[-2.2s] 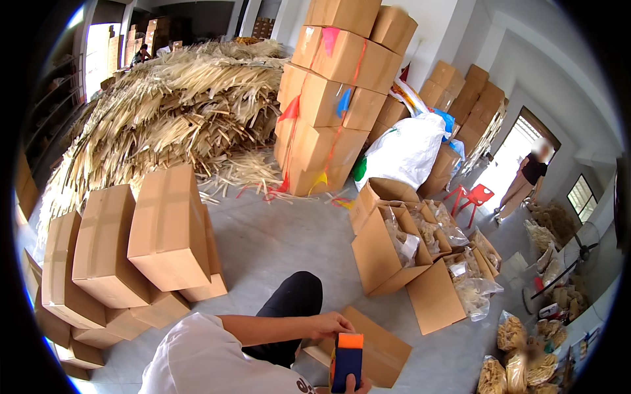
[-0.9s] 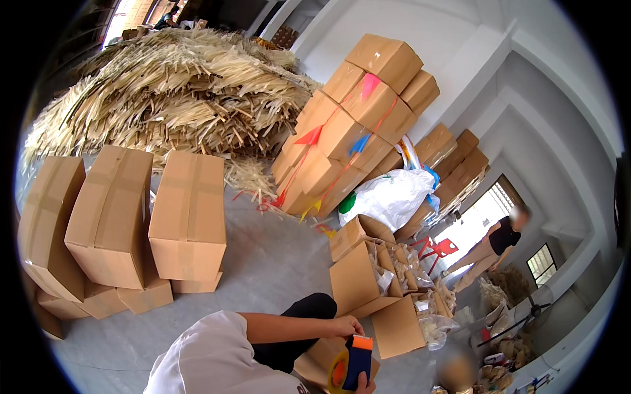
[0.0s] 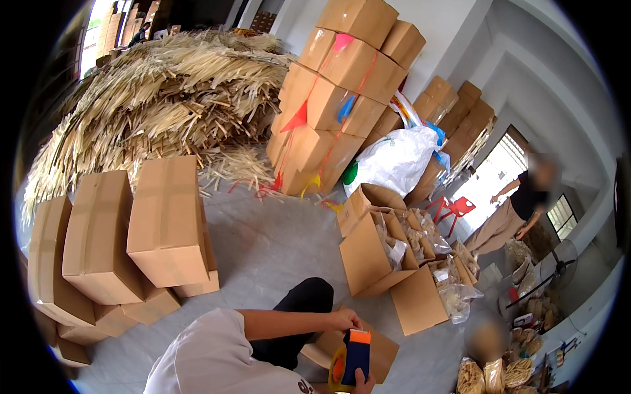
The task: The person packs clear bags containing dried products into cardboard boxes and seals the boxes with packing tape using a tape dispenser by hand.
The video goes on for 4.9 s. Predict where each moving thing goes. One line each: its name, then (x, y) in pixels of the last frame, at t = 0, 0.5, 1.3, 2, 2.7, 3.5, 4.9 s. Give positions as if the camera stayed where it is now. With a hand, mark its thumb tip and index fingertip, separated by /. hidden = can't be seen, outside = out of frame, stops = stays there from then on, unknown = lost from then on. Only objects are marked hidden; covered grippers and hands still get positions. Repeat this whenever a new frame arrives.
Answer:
blue and orange tape dispenser: (355, 358) (355, 375) (329, 392) outside (367, 326) (360, 342) (388, 377)
taped cardboard box: (367, 352) (367, 352) (367, 352) (354, 351) (365, 318) (359, 324) (365, 319)
left hand: (361, 332)/(361, 334) (369, 328)/(366, 329) (359, 329)/(359, 329) (358, 337)/(356, 333) (357, 302)/(363, 299) (358, 309)/(359, 306) (364, 303)/(368, 300)
right hand: (359, 370)/(358, 366) (350, 384)/(352, 381) outside outside (367, 333)/(359, 338) (365, 341)/(356, 347) (397, 373)/(387, 375)

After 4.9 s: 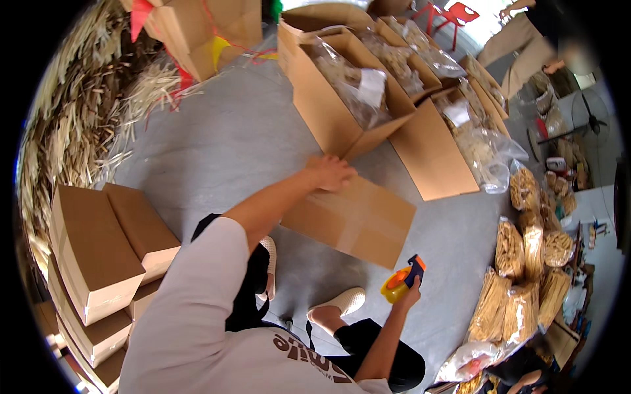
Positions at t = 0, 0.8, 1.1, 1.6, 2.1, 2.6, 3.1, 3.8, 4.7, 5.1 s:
blue and orange tape dispenser: (404, 279) (317, 239) (385, 286) (387, 281) (398, 278) (385, 285) (381, 290) (383, 290) (378, 342) (371, 357)
taped cardboard box: (347, 215) (175, 176) stops
cardboard box with flaps: (348, 98) (348, 98) (348, 98) (345, 96) (317, 207) (313, 277) stops
clear bag of dried products: (350, 85) (350, 85) (350, 85) (350, 85) (315, 225) (318, 331) (318, 331) (323, 314) (313, 302) (324, 322)
white paper slip: (371, 87) (371, 87) (371, 87) (371, 87) (339, 216) (337, 294) (328, 254) (338, 317) stops
left hand: (344, 183)/(351, 174) (204, 198)/(202, 181) (203, 190)/(207, 163) (344, 135)/(351, 131) (318, 281)/(323, 278) (322, 294)/(335, 263) (322, 252)/(316, 216) (317, 315)/(351, 307) (280, 271)/(322, 240) (310, 304)/(347, 281)
right hand: (415, 274)/(403, 273) (312, 240)/(320, 244) (391, 285)/(386, 287) (396, 284)/(390, 285) (403, 282)/(396, 282) (370, 297)/(390, 292) (363, 298)/(388, 296) (366, 298)/(388, 297) (374, 361)/(384, 342) (378, 375)/(379, 357)

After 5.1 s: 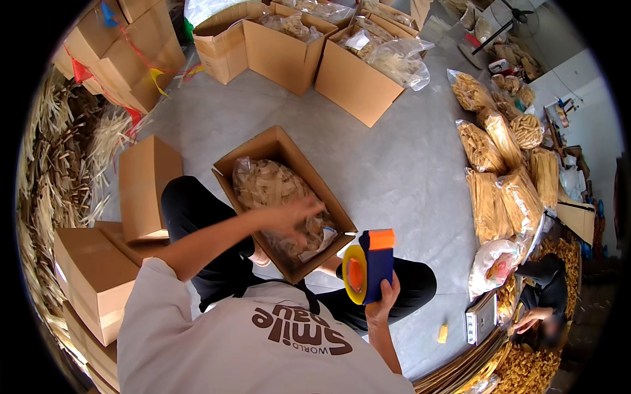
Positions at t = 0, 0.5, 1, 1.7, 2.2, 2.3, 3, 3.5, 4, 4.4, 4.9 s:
blue and orange tape dispenser: (371, 266) (340, 243) (321, 214) (322, 206) (310, 216) (309, 215) (326, 208) (379, 184) (330, 191) (320, 195) (330, 188)
left hand: (297, 244)/(321, 210) (301, 240)/(317, 231) (261, 185)/(262, 159) (251, 198)/(258, 179) (266, 194)/(271, 164) (274, 196)/(273, 167) (292, 207)/(296, 190) (292, 210)/(299, 190) (288, 209)/(291, 190) (275, 206)/(278, 181) (280, 202)/(285, 181)
right hand: (386, 281)/(380, 266) (353, 258)/(351, 248) (330, 220)/(326, 220) (333, 208)/(330, 209) (316, 223)/(317, 218) (318, 223)/(318, 217) (341, 216)/(340, 209) (404, 186)/(394, 178) (354, 190)/(343, 189) (334, 198)/(334, 199) (352, 182)/(340, 180)

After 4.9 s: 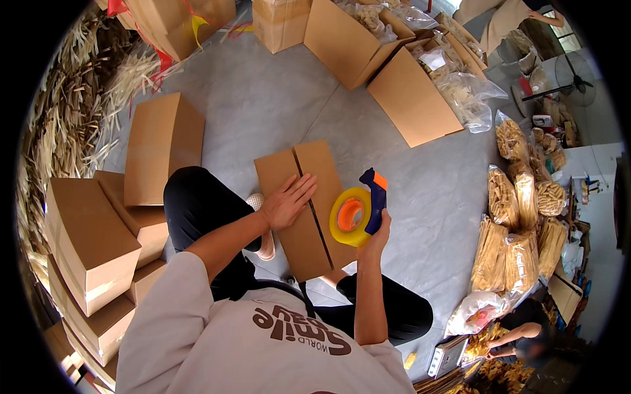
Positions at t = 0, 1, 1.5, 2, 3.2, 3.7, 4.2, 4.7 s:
blue and orange tape dispenser: (361, 209) (332, 214) (327, 212) (319, 200) (314, 205) (311, 201) (340, 279) (321, 209)
cardboard box with flaps: (307, 210) (310, 209) (312, 216) (310, 218) (308, 232) (307, 220) (308, 216) (286, 152)
left hand: (304, 206)/(316, 186) (308, 199)/(315, 183) (299, 170)/(298, 155) (299, 161)/(297, 148) (288, 178)/(284, 182) (299, 156)/(293, 163) (304, 171)/(310, 145) (278, 166)/(324, 143)
right hand: (385, 211)/(373, 203) (345, 223)/(347, 209) (336, 224)/(338, 214) (330, 209)/(328, 203) (326, 213)/(327, 211) (321, 212)/(323, 208) (347, 289)/(350, 287) (330, 219)/(333, 219)

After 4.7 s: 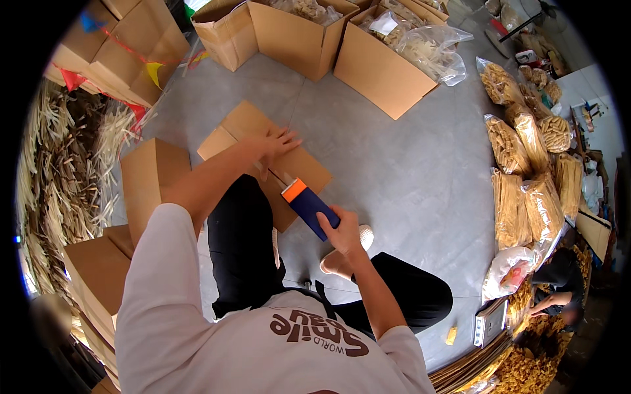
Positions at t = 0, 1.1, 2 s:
blue and orange tape dispenser: (310, 208) (360, 246) (335, 226)
left hand: (261, 178)/(300, 142) (272, 215)/(303, 161) (235, 135)/(220, 129)
right hand: (320, 215)/(325, 214) (366, 257)/(372, 253) (348, 216)/(338, 221)

